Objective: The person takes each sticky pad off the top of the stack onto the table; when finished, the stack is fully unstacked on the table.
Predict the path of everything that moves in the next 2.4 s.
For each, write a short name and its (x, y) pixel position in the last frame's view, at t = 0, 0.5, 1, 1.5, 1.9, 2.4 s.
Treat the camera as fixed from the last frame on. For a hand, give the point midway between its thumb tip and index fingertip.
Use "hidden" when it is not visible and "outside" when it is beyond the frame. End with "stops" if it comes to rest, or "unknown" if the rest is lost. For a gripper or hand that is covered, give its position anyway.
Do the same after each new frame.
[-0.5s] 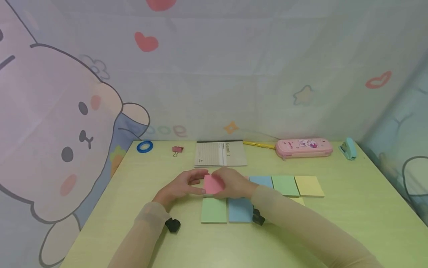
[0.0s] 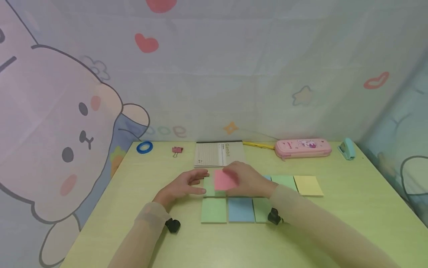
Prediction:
pink sticky note pad: (226, 180) (285, 191) (322, 206) (325, 211) (325, 211) (321, 209)
right hand: (222, 178) (277, 188) (311, 204) (314, 210) stops

